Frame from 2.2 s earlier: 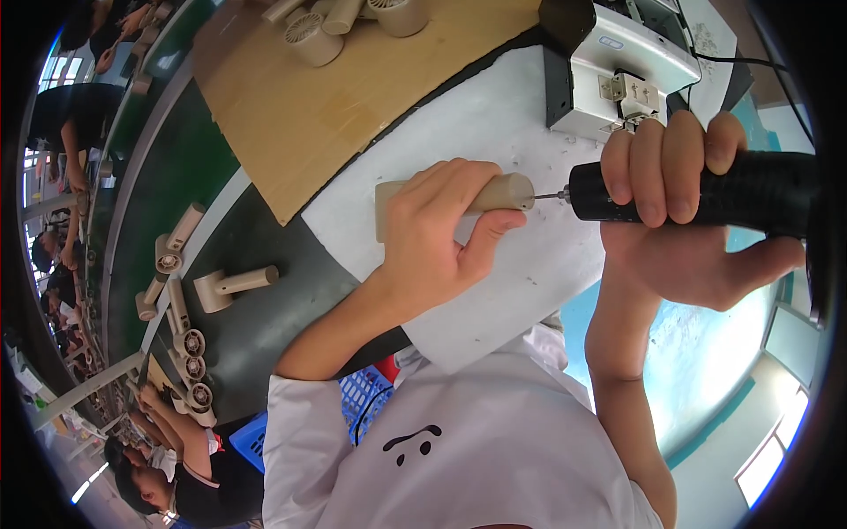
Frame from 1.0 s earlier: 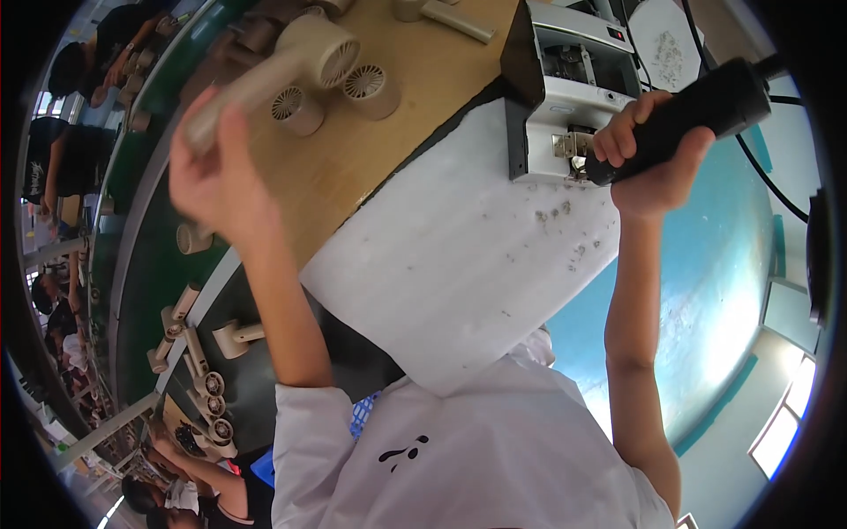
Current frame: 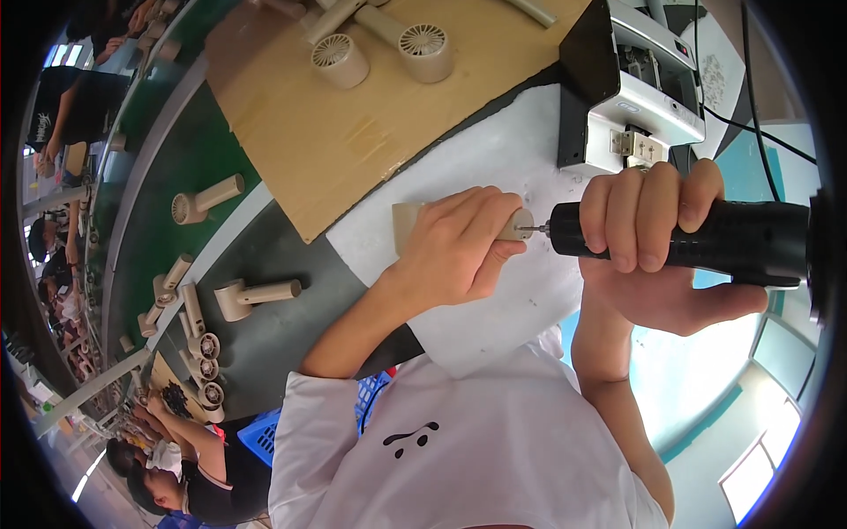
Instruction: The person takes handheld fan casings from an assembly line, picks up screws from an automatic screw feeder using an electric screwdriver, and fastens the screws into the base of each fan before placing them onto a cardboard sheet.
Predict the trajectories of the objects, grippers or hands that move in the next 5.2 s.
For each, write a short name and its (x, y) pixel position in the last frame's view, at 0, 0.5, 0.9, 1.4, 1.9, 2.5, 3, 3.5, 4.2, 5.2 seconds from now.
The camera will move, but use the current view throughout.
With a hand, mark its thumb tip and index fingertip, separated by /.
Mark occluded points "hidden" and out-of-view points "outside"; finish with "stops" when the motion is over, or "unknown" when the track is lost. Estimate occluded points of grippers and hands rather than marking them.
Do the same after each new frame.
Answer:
black electric screwdriver: (678, 238) (744, 198) (733, 175) (686, 242) (668, 229) (728, 162) (673, 221) (711, 223) (723, 188) (718, 224)
beige handheld fan: (463, 225) (476, 212) (485, 214) (480, 223) (471, 225) (492, 216) (475, 216) (487, 213) (492, 215) (291, 214)
left hand: (519, 241)/(515, 207) (508, 232)/(497, 206) (515, 232)/(501, 208) (524, 240)/(510, 213) (517, 239)/(512, 216) (519, 231)/(504, 209) (519, 231)/(504, 208) (518, 226)/(505, 204) (511, 221)/(499, 204) (361, 155)/(336, 157)
right hand: (759, 322)/(693, 227) (785, 290)/(744, 168) (771, 224)/(710, 144) (763, 331)/(716, 236) (755, 315)/(697, 218) (768, 203)/(701, 131) (750, 302)/(696, 216) (768, 310)/(728, 212) (772, 233)/(713, 167) (769, 307)/(726, 209)

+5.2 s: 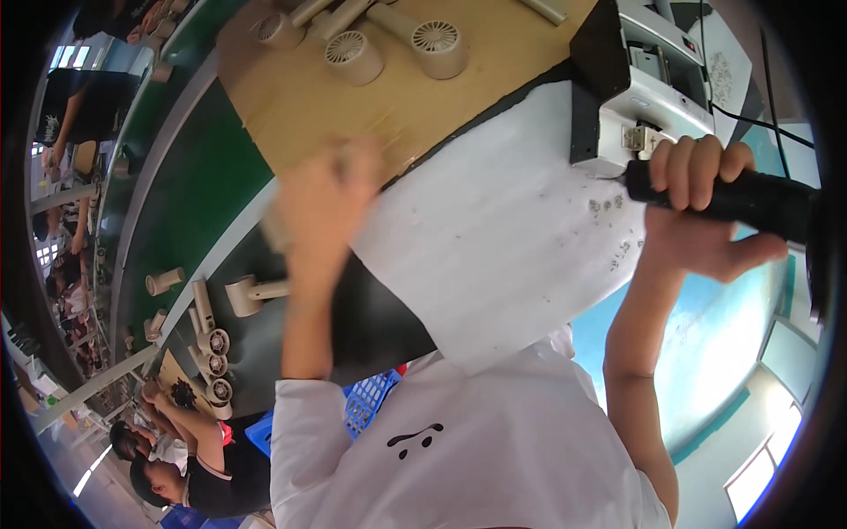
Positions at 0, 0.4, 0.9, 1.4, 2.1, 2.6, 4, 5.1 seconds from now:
black electric screwdriver: (721, 196) (750, 155) (737, 162) (671, 313) (736, 253) (746, 164) (767, 186) (694, 331)
beige handheld fan: (298, 205) (161, 282) stops
beige handheld fan: (352, 56) (333, 60) (322, 170) (430, 270) (433, 275) (449, 264) (205, 236) (205, 236)
beige handheld fan: (427, 42) (427, 42) (427, 42) (427, 42) (427, 42) (427, 42) (427, 42) (448, 267)
left hand: (366, 153)/(342, 158) (340, 41)/(318, 56) (388, 133)/(376, 93) (507, 277)/(502, 247) (508, 272)/(500, 238) (516, 263)/(499, 227) (357, 80)/(333, 87) (511, 279)/(495, 239)
right hand: (780, 276)/(727, 178) (789, 213)/(726, 127) (784, 209)/(717, 151) (734, 416)/(700, 325) (779, 350)/(741, 224) (786, 203)/(715, 122) (803, 261)/(748, 152) (744, 434)/(725, 343)

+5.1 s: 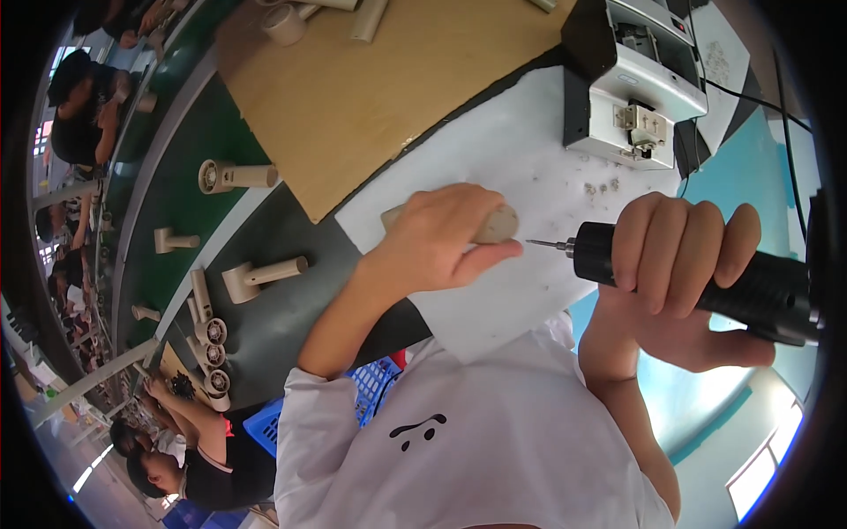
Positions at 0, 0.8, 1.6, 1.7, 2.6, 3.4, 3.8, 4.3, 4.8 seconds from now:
black electric screwdriver: (695, 275) (676, 264) (725, 131) (725, 131) (665, 180) (725, 146) (712, 112) (699, 181) (675, 172)
beige handheld fan: (457, 224) (450, 231) (473, 184) (481, 181) (462, 165) (301, 121) stops
beige handheld fan: (369, 19) (369, 19) (369, 19) (369, 19) (369, 19) (369, 19) (422, 2) (508, 172) (505, 177)
left hand: (515, 250)/(501, 208) (518, 261)/(510, 224) (521, 226)/(505, 197) (525, 227)/(511, 198) (514, 219)/(516, 195) (357, 86)/(336, 85) (407, 21)/(384, 12) (556, 207)/(546, 174) (558, 212)/(549, 178)
right hand: (758, 380)/(726, 280) (744, 371)/(699, 268) (772, 183)/(702, 106) (768, 175)/(699, 104) (754, 251)/(685, 172) (778, 203)/(717, 122) (748, 135)/(686, 93) (782, 242)/(729, 171) (758, 242)/(698, 164)

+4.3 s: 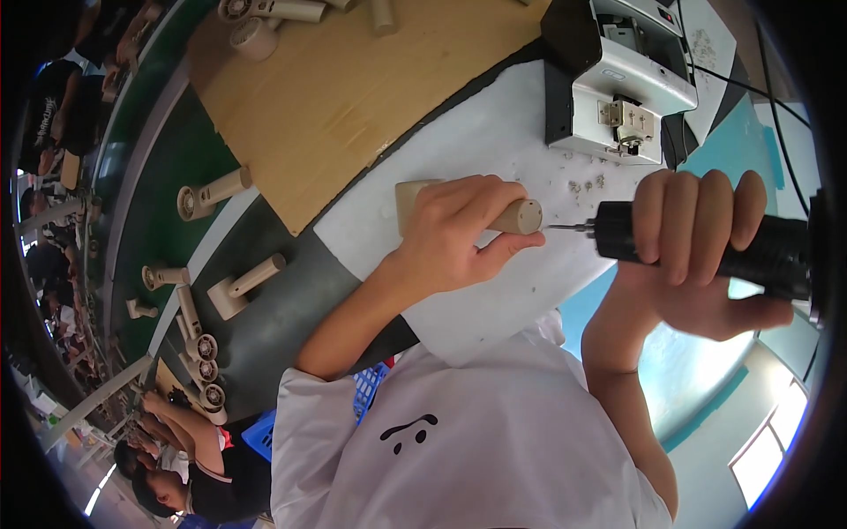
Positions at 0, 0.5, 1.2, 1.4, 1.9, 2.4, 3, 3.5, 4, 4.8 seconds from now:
black electric screwdriver: (704, 242) (676, 234) (730, 121) (723, 112) (691, 225) (730, 184) (723, 110) (694, 207) (705, 221) (742, 130)
beige handheld fan: (470, 212) (469, 215) (471, 212) (469, 210) (471, 214) (465, 212) (467, 210) (470, 211) (479, 216) (238, 192)
left hand: (531, 234)/(520, 200) (534, 239)/(523, 203) (539, 240)/(521, 204) (542, 236)/(521, 200) (539, 233)/(520, 200) (532, 228)/(515, 205) (539, 227)/(518, 200) (540, 221)/(520, 200) (551, 235)/(529, 206) (287, 110)/(287, 128)
right hand: (782, 334)/(744, 243) (755, 338)/(708, 237) (771, 159)/(695, 89) (767, 140)/(691, 87) (770, 310)/(721, 221) (792, 271)/(738, 158) (771, 142)/(693, 88) (769, 290)/(716, 206) (779, 305)/(733, 224) (784, 192)/(719, 105)

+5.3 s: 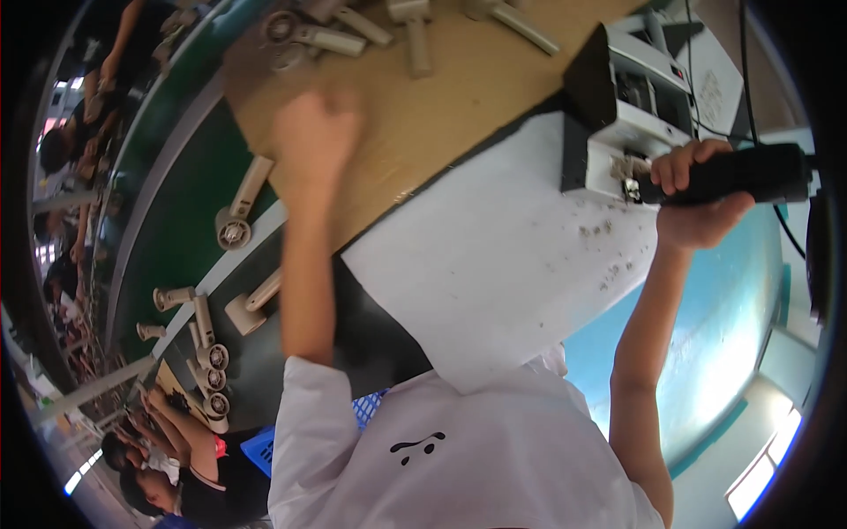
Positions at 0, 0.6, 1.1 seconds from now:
black electric screwdriver: (721, 177) (731, 184) (717, 149)
beige handheld fan: (416, 34) (395, 37) (361, 246)
left hand: (341, 95)/(319, 108) (395, 66)/(378, 63) (418, 229)/(401, 198)
right hand: (750, 209)/(694, 149) (745, 203)/(699, 143) (737, 162)/(686, 144)

